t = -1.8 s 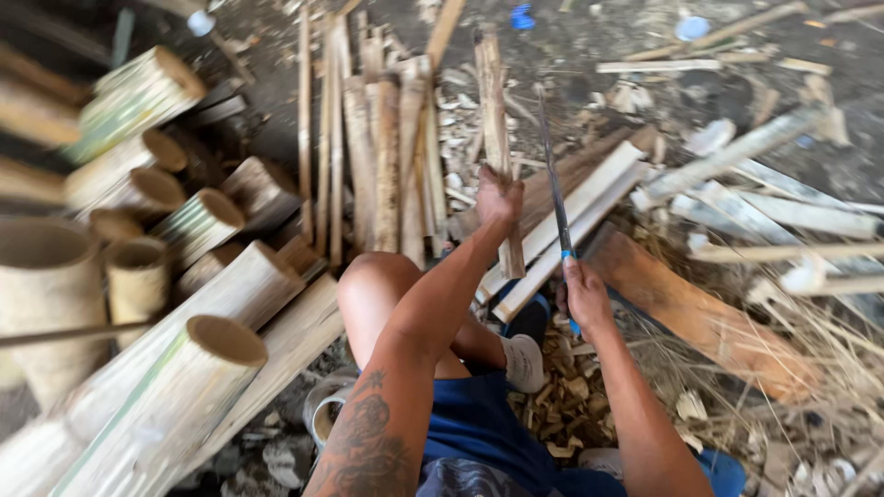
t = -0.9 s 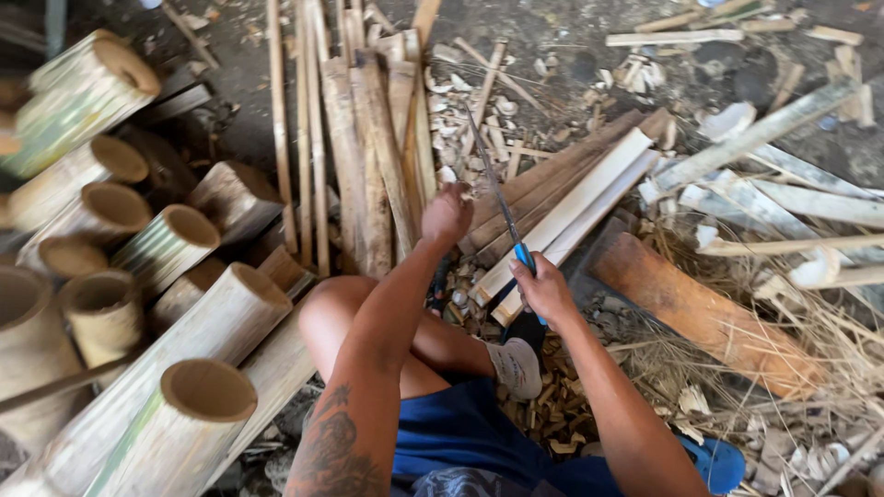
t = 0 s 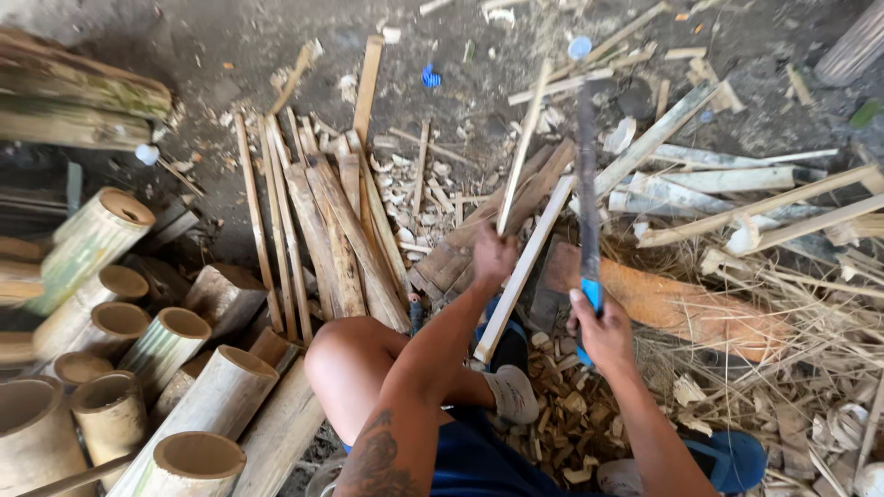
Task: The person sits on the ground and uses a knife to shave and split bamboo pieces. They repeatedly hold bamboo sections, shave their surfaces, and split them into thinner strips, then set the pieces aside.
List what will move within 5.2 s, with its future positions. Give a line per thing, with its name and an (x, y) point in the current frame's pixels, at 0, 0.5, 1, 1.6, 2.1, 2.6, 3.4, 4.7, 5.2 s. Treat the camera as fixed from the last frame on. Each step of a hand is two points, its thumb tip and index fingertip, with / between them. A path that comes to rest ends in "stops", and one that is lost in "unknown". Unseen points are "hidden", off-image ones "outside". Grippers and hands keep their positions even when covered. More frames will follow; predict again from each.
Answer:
blue-handled machete knife: (588, 221) (861, 278) outside outside outside outside (866, 246) (793, 249) (688, 264)
wide bamboo slat with pale inner face: (522, 152) (749, 203) outside outside outside outside outside (865, 316) (832, 269)
left hand: (509, 239)/(496, 227) (715, 249)/(701, 178) (815, 365)/(873, 275) (799, 376)/(857, 285) (804, 378)/(866, 290) (799, 375)/(853, 284) (816, 376)/(844, 288) (816, 86)/(701, 126) (721, 199)/(645, 209)
right hand: (574, 293)/(574, 308) (787, 384)/(826, 345) outside outside outside outside outside (848, 371)/(848, 352) (749, 340)/(755, 322)

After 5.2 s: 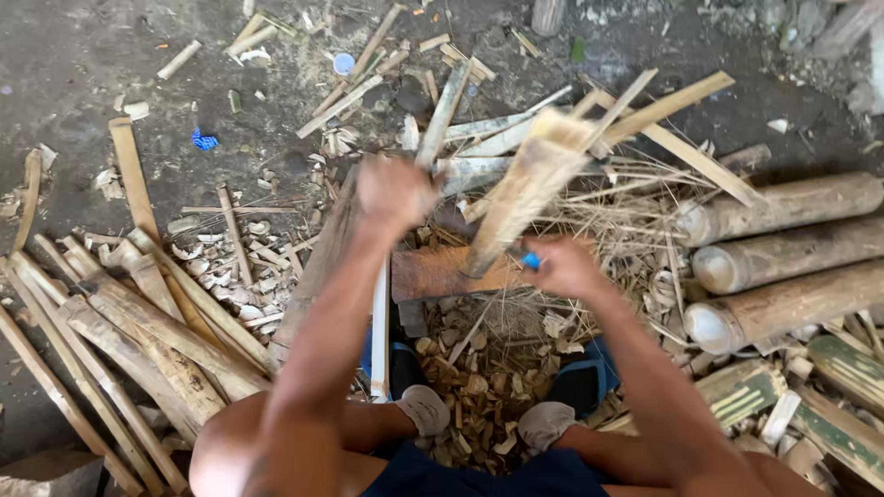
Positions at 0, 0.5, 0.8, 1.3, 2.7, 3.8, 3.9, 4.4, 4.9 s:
blue-handled machete knife: (463, 228) (470, 249) (487, 257) (466, 259) (467, 279) (459, 248) (454, 249) (422, 218) (481, 278)
wide bamboo slat with pale inner face: (525, 193) (584, 188) (531, 126) (507, 145) (521, 189) (393, 232) (394, 247) (416, 249) (416, 233)
left hand: (452, 167)/(405, 200) (470, 187)/(450, 185) (493, 148)/(465, 90) (512, 84)/(529, 78) (528, 136)/(560, 137) (371, 161)/(359, 158) (372, 175)/(357, 170) (399, 203)/(386, 201) (374, 177)/(371, 173)
right hand: (534, 263)/(533, 247) (515, 279)/(511, 262) (495, 282)/(502, 267) (476, 302)/(480, 303) (475, 305)/(485, 306) (480, 299)/(483, 299) (474, 297)/(474, 294) (492, 317)/(472, 327) (492, 308)/(492, 323)

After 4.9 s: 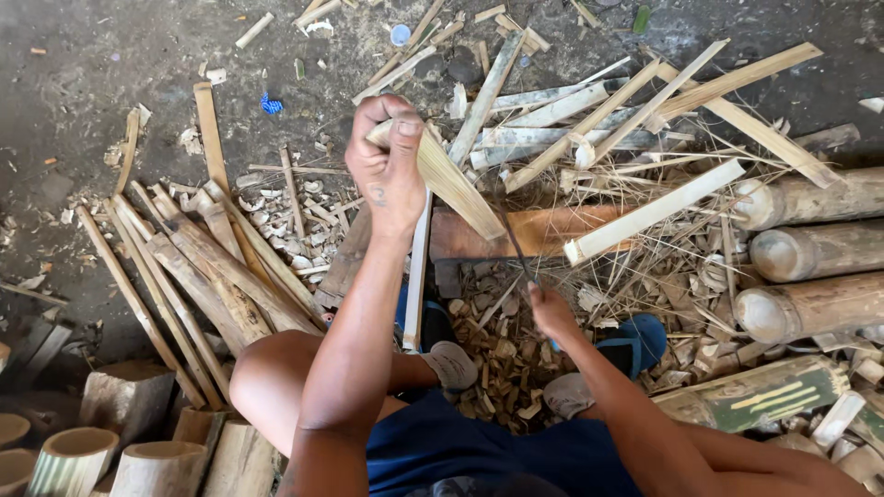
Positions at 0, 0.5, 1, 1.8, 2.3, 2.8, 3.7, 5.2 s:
blue-handled machete knife: (517, 248) (486, 203) (476, 167) (456, 148) (525, 249) (602, 186) (496, 244) (508, 238)
wide bamboo slat with pale inner face: (449, 179) (438, 171) (457, 172) (442, 167) (417, 134) (494, 159) (404, 185) (444, 136)
left hand: (412, 120)/(410, 118) (394, 102)/(391, 98) (459, 129)/(449, 103) (426, 87)/(409, 80) (450, 138)/(416, 116) (462, 143)/(469, 128) (377, 129)/(392, 133) (472, 119)/(437, 81)
right hand: (525, 278)/(524, 295) (500, 266)/(492, 274) (520, 276)/(504, 288) (492, 249)/(483, 265) (543, 294)/(543, 304) (610, 225)/(617, 223) (503, 268)/(499, 290) (515, 273)/(506, 292)

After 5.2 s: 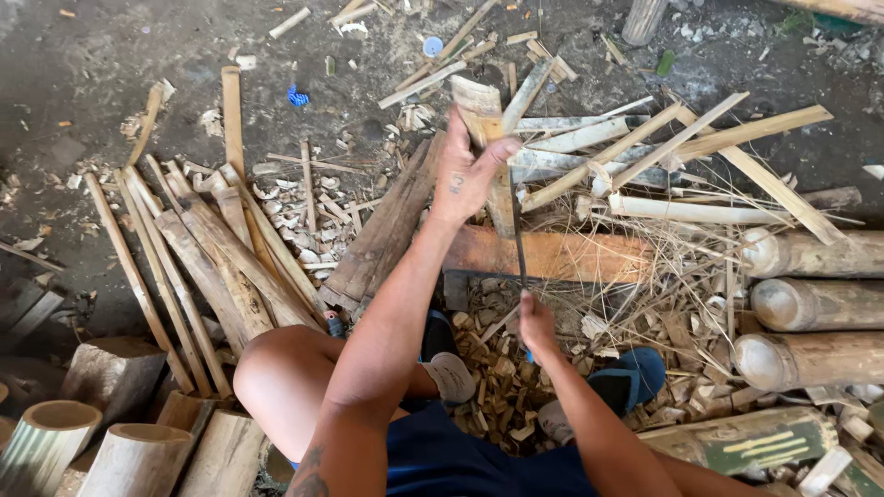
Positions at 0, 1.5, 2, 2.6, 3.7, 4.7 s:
blue-handled machete knife: (521, 255) (347, 300) (369, 275) (396, 230) (501, 203) (513, 236)
wide bamboo slat with pale inner face: (488, 152) (223, 259) (278, 258) stops
brown bamboo slat: (380, 224) (380, 224) (386, 226) (387, 201) (442, 170) (478, 201)
left hand: (514, 139)/(485, 97) (286, 297)/(243, 308) (366, 287)/(359, 273) (368, 265)/(364, 266) (460, 160)/(417, 110) (494, 175)/(478, 157)
right hand: (525, 291)/(513, 309) (380, 327)/(390, 336) (396, 315)/(405, 321) (418, 287)/(424, 291) (499, 292)/(505, 272) (517, 287)/(522, 279)

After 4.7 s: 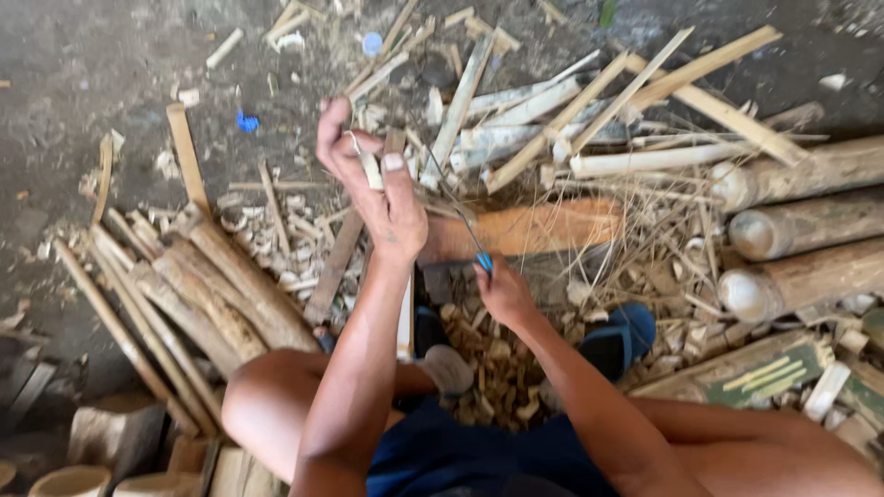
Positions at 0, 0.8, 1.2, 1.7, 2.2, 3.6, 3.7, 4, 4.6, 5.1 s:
blue-handled machete knife: (463, 221) (524, 217) (536, 150) (551, 153) (524, 122) (508, 141) (510, 178) (506, 180) (492, 208) (490, 203)
brown bamboo slat: (407, 191) (436, 163) (504, 155) (522, 185) (535, 185) (528, 163) (544, 182) (564, 163) (592, 155) (621, 129)
left hand: (397, 161)/(385, 147) (406, 111)/(373, 83) (518, 202)/(488, 120) (535, 229)/(521, 150) (544, 215)/(523, 146) (466, 7)/(438, 82) (480, 66)/(450, 116) (442, 76)/(428, 103) (472, 130)/(459, 158) (480, 168)/(478, 163)
right hand: (474, 269)/(480, 260) (523, 269)/(523, 266) (549, 251)/(560, 194) (563, 255)/(559, 213) (591, 254)/(606, 236) (588, 204)/(594, 167) (574, 214)/(578, 185) (597, 236)/(597, 229) (538, 242)/(543, 240) (517, 251)/(524, 251)

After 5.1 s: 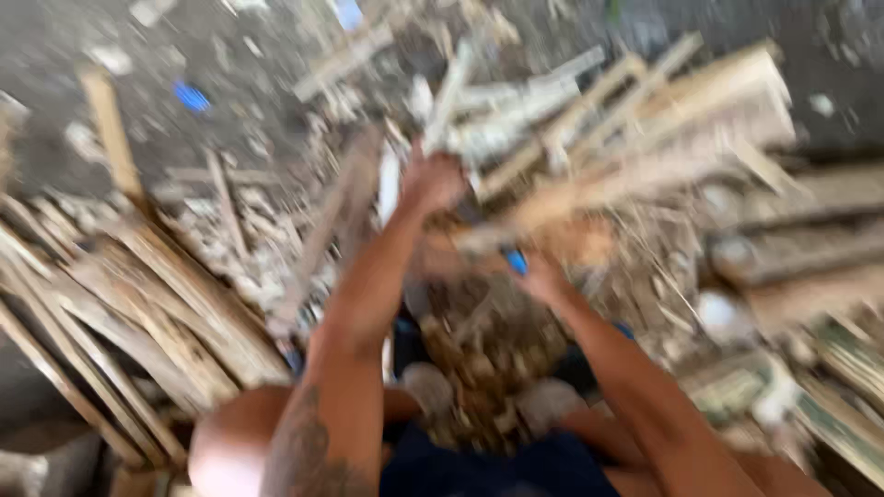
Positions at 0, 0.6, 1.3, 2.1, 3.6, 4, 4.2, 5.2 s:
blue-handled machete knife: (481, 224) (467, 264) (494, 242) (479, 227) (423, 209) (460, 233) (440, 251) (487, 264)
brown bamboo slat: (628, 166) (454, 205) (556, 129) (393, 195) (431, 243) (426, 235) (436, 245) (463, 219)
tan thin bamboo strip: hidden (491, 162) (575, 185) (740, 230) stops
left hand: (474, 189)/(472, 183) (437, 109)/(436, 92) (537, 96)/(542, 69) (316, 128)/(273, 79) (403, 209)/(393, 198) (377, 188)/(366, 181) (382, 200)/(370, 190) (485, 165)/(456, 148)
right hand: (504, 274)/(511, 273) (453, 308)/(461, 306) (499, 276)/(508, 253) (492, 281)/(493, 267) (500, 339)/(484, 338) (495, 311)/(483, 311) (469, 320)/(458, 313) (501, 296)/(501, 319)

